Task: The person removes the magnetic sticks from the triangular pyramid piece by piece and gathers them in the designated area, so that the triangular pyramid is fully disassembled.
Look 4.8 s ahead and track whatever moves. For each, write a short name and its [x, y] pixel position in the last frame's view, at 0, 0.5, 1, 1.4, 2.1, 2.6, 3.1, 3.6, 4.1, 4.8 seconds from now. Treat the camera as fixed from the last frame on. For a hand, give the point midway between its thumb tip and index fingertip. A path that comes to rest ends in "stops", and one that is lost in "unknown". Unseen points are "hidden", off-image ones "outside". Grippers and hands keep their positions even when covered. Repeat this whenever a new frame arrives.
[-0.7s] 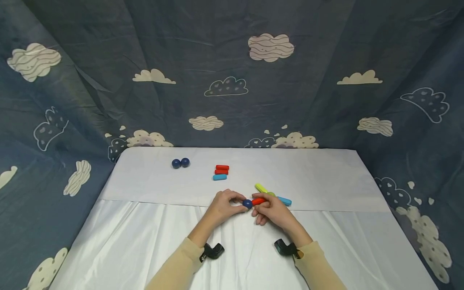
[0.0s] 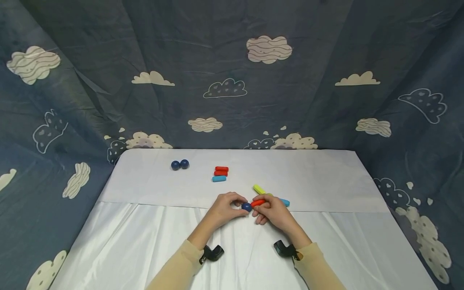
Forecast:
dark blue ball: [246, 207] [247, 206] [200, 176] [178, 171] [163, 167] stops
red magnetic stick: [257, 203] [258, 203] [258, 203] [258, 203] [258, 203] [258, 203] [258, 204] [258, 205] [256, 207] [265, 211]
yellow-green magnetic stick: [259, 190] [259, 189] [259, 190] [259, 189] [259, 190] [259, 190] [259, 190] [252, 193] [248, 196] [250, 203]
light blue magnetic stick: [285, 202] [285, 202] [285, 202] [285, 202] [285, 202] [285, 202] [285, 203] [276, 195] [270, 195] [264, 187]
left hand: [255, 206] [254, 204] [208, 175] [186, 171] [169, 167] [171, 166] [167, 162] [233, 182] [251, 194] [253, 205]
right hand: [260, 202] [261, 203] [260, 203] [261, 203] [261, 203] [260, 203] [260, 203] [257, 206] [255, 209] [267, 194]

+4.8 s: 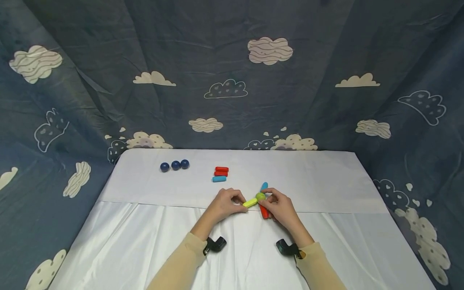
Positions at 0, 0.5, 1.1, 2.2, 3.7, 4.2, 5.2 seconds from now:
yellow-green magnetic stick: [250, 203] [247, 200] [245, 204] [220, 184] stops
lime green ball: [261, 197] [259, 201] [257, 205] [258, 205] [252, 204] [255, 202] [256, 201]
light blue magnetic stick: [264, 188] [262, 190] [259, 192] [259, 193] [240, 200] [243, 203] [230, 197]
left hand: [253, 205] [250, 200] [248, 201] [223, 183] [247, 199] [247, 203] [235, 196]
right hand: [267, 195] [264, 199] stops

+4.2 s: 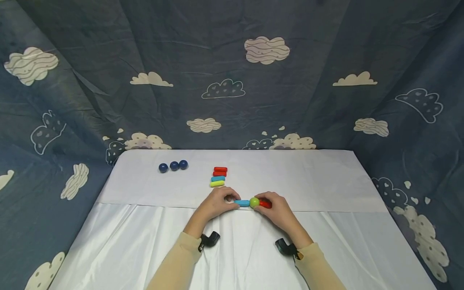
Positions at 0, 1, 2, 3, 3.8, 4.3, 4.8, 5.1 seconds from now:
red magnetic stick: [265, 205] [266, 204] [266, 203] [259, 202] [256, 197] [262, 193] stops
lime green ball: [254, 202] [255, 201] [256, 200] [246, 200] [243, 196] [239, 190] [216, 179] [190, 171]
light blue magnetic stick: [242, 203] [229, 197] hidden [217, 188] stops
left hand: [246, 202] [233, 196] [232, 187] [254, 200] [252, 195] [245, 189] [223, 177] [198, 170]
right hand: [261, 201] [263, 200] [262, 199] [259, 199] [263, 197] [269, 193] stops

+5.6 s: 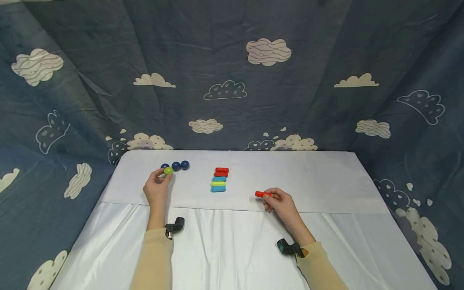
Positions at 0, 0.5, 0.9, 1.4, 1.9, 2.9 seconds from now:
red magnetic stick: [262, 194] [262, 195] [262, 194] [262, 195] [258, 198] [223, 193]
left hand: [175, 171] [175, 172] [175, 172] [219, 172] [258, 195] [226, 193]
right hand: [270, 194] [269, 194] [269, 195] [269, 195] [265, 198] [236, 193]

